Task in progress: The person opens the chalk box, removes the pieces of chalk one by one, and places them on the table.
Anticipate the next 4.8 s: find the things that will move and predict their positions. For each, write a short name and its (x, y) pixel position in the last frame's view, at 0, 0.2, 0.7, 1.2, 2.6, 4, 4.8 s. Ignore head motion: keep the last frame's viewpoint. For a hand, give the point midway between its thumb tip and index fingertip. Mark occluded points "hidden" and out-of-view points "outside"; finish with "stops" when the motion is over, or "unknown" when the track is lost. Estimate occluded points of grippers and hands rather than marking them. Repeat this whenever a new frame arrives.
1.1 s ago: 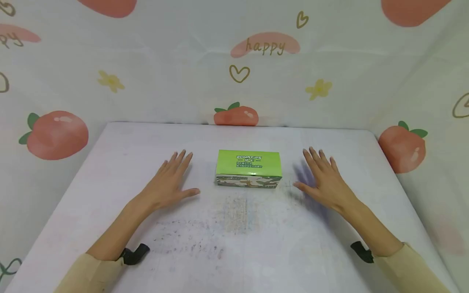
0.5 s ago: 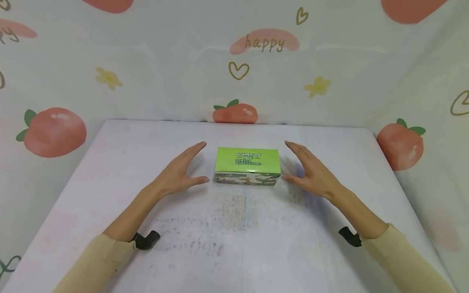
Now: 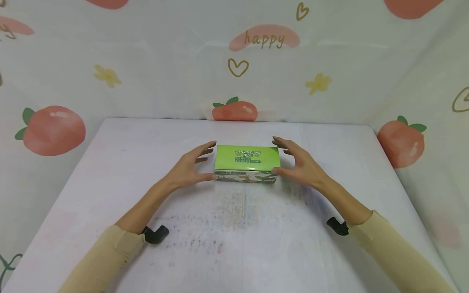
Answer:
left hand: (214, 160) (217, 160) (220, 159) (220, 159) (220, 160) (217, 159) (218, 151)
right hand: (272, 155) (267, 155) (261, 159) (260, 160) (260, 156) (279, 155) (274, 150)

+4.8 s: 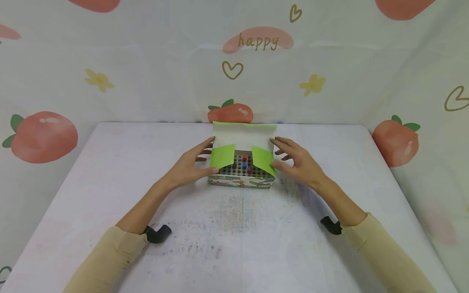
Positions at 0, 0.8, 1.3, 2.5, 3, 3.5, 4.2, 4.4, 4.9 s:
left hand: (214, 154) (218, 158) (219, 159) (204, 145) (200, 152) (207, 155) (219, 158) stops
right hand: (270, 152) (267, 156) (266, 159) (278, 153) (289, 149) (282, 156) (272, 161) (269, 163) (262, 166)

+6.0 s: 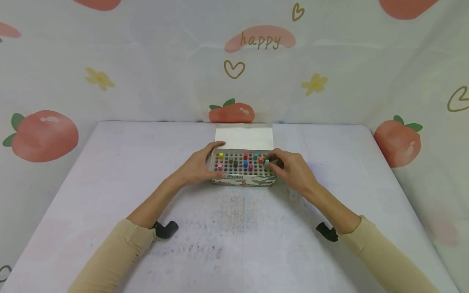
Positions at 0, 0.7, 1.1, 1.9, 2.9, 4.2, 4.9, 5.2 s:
pale mint chalk stick: (267, 164) (267, 162) (267, 160) (251, 178) (233, 207) (230, 214) (223, 213) (223, 213)
right hand: (264, 164) (265, 159) (267, 152) (252, 168) (232, 193) (227, 202) (227, 199) (230, 195)

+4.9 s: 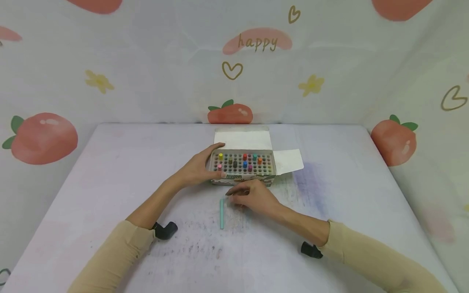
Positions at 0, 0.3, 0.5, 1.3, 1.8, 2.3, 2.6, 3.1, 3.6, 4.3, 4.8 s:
right hand: (226, 199) (229, 195) (231, 192) (244, 171) (254, 157) (260, 154) (260, 156) (257, 162) (256, 162) (257, 158) (258, 150)

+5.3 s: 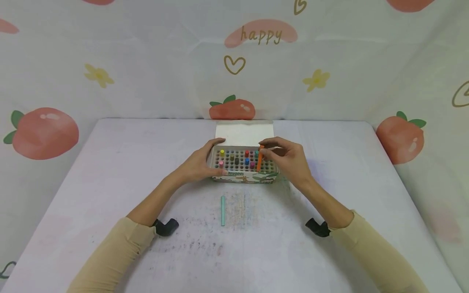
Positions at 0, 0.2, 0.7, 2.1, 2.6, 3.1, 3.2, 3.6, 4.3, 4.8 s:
orange chalk stick: (260, 159) (257, 163) (249, 176) (231, 209) (231, 213) (227, 212) stops
right hand: (260, 148) (256, 152) (247, 166) (227, 196) (228, 199) (229, 198) (230, 197) (234, 189) (247, 174) (254, 163)

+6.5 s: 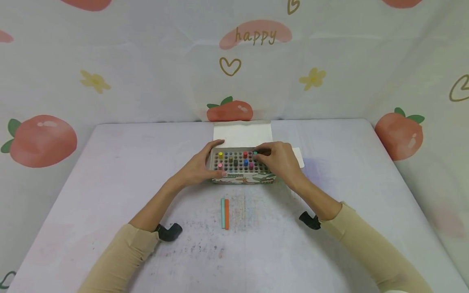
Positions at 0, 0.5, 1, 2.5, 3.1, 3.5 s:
teal green chalk stick: (255, 154) (255, 152) (255, 150) (241, 187) (236, 202) (233, 210)
right hand: (251, 155) (252, 152) (252, 148) (238, 175) (233, 188) (230, 196)

